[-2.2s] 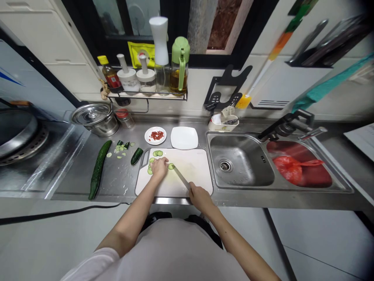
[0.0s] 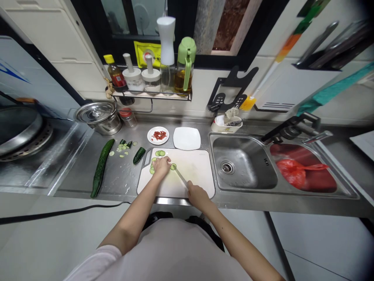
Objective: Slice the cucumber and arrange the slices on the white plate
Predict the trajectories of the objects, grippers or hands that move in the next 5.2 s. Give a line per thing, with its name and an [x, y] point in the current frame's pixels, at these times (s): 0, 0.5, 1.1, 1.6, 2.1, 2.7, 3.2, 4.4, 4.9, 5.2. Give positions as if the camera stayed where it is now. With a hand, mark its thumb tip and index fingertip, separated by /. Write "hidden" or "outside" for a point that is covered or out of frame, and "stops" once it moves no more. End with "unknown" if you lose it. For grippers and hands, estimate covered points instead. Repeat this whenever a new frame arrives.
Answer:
kitchen knife with black handle: [186, 184] [188, 187] [195, 187] [198, 177] [195, 175] [195, 173] [195, 174] [194, 174] [192, 179] [190, 183]
round cucumber slice: [174, 166] [173, 167] [174, 166] [175, 166] [171, 170] [154, 172] hidden hidden [152, 174] [152, 174]
round cucumber slice: [162, 153] [162, 153] [162, 153] [162, 153] [162, 153] [162, 153] [162, 153] [172, 160] [175, 166] [174, 166]
left hand: [170, 163]/[170, 162] [170, 163]/[170, 162] [170, 164]/[171, 162] [172, 166]/[172, 164] [167, 170]/[169, 168] [149, 174]/[150, 171] [153, 167]/[155, 166] [168, 160]/[169, 158] [171, 167]/[171, 164] [173, 167]/[172, 164]
right hand: [192, 191]/[188, 187] [194, 195]/[190, 191] [200, 194]/[198, 192] [199, 179]/[199, 178] [197, 178]/[197, 178] [197, 178]/[196, 178] [197, 179]/[196, 178] [197, 180]/[196, 179] [196, 184]/[194, 183] [195, 189]/[193, 188]

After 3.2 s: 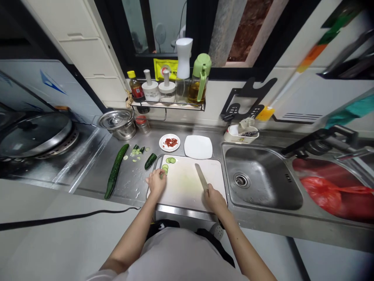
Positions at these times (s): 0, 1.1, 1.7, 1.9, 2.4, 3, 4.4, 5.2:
kitchen knife with black handle: [205, 185] [205, 185] [202, 190] [200, 194] [199, 195] [197, 193] [209, 198] [209, 191]
round cucumber slice: [172, 161] [182, 169] [185, 175] stops
left hand: [163, 174]/[165, 173] [178, 168]/[179, 166] [181, 176]/[181, 172] stops
right hand: [208, 191]/[207, 190] [208, 192]/[206, 190] [207, 196]/[204, 195] [205, 201]/[203, 200] [204, 202]/[201, 200] [203, 201]/[200, 199] [213, 203]/[211, 202] [212, 195]/[211, 196]

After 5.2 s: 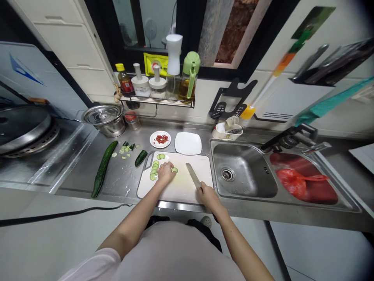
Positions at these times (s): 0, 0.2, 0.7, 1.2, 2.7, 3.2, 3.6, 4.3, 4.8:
round cucumber slice: [175, 170] [175, 170] [175, 170] [156, 178] hidden hidden [152, 179] stops
round cucumber slice: [162, 156] [162, 156] [162, 156] [162, 156] [163, 156] [164, 157] [177, 168] stops
left hand: [174, 171]/[173, 168] [174, 171]/[173, 168] [174, 171]/[173, 168] [155, 177]/[154, 176] [162, 158]/[160, 154] [161, 157]/[162, 154] [173, 169]/[174, 166] stops
right hand: [200, 188]/[199, 188] [200, 187]/[199, 187] [200, 187]/[199, 187] [200, 188]/[198, 187] [200, 187]/[198, 187] [200, 187]/[197, 186] [199, 187]/[198, 186] [198, 194]/[196, 194] [198, 195]/[195, 194]

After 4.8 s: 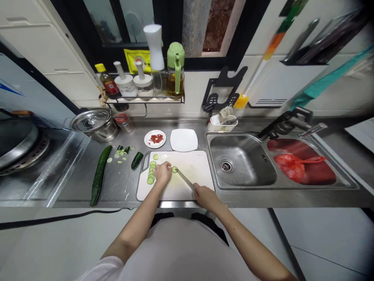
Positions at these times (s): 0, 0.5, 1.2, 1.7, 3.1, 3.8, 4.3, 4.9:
kitchen knife with black handle: [192, 186] [191, 185] [190, 183] [192, 185] [201, 176] stops
round cucumber slice: [175, 169] [174, 169] [175, 169] [175, 169] [154, 181] hidden hidden hidden
round cucumber slice: [156, 157] [156, 157] [156, 157] [156, 157] [156, 157] [156, 157] [156, 156] [173, 171]
left hand: [170, 168]/[171, 166] [171, 167]/[171, 167] [171, 167]/[171, 166] [171, 166]/[171, 166] [152, 181]/[152, 179] [154, 167]/[153, 163] [156, 157]/[154, 155] [170, 170]/[171, 168]
right hand: [198, 191]/[195, 191] [198, 190]/[194, 190] [195, 188]/[192, 187] [199, 191]/[195, 190] [204, 179]/[203, 181] stops

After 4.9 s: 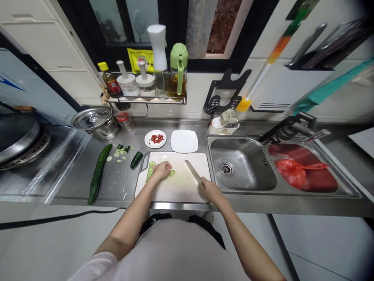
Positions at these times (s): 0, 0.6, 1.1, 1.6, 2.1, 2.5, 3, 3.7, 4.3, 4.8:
kitchen knife with black handle: [199, 180] [187, 190] [186, 190] [186, 190] [189, 195] [185, 190] [190, 196] [201, 187] [207, 178] [207, 178]
round cucumber slice: [172, 173] [172, 173] [172, 173] [172, 172] [172, 173] [172, 173] [173, 173] [170, 177] [148, 185] [146, 188]
left hand: [169, 171]/[170, 169] [168, 170]/[169, 168] [168, 170]/[169, 168] [168, 170]/[169, 168] [168, 170]/[169, 169] [168, 170]/[169, 169] [169, 170]/[170, 169] [168, 176]/[168, 175] [144, 186]/[146, 182] [164, 167]/[165, 164]
right hand: [203, 184]/[201, 184] [192, 194]/[190, 194] [191, 194]/[188, 194] [192, 197]/[189, 194] [195, 201]/[192, 199] [191, 196]/[188, 193] [196, 202]/[193, 200] [203, 189]/[202, 188] [207, 175]/[209, 175] [207, 175]/[212, 174]

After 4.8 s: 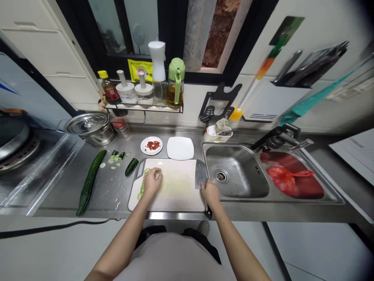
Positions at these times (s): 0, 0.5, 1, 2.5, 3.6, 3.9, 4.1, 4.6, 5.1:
square white plate: [181, 148] [181, 148] [182, 148] [174, 186] [172, 189] stops
round cucumber slice: [140, 196] [140, 196] [140, 196] [140, 196] [142, 196] [143, 194] [154, 186] [169, 182] [168, 181]
left hand: [160, 174]/[160, 171] [168, 156]/[167, 152] [168, 154]/[168, 151] [157, 193]/[158, 188] [142, 195]/[140, 196] [145, 192]/[141, 194] [154, 185]/[150, 185] [170, 179]/[166, 176] [169, 176]/[168, 174]
right hand: [203, 182]/[207, 181] [203, 181]/[207, 183] [197, 151]/[198, 150] [193, 188]/[191, 187] [194, 190]/[194, 184] [194, 187]/[193, 183] [188, 183]/[185, 180] [171, 177]/[170, 178] [171, 179]/[170, 181]

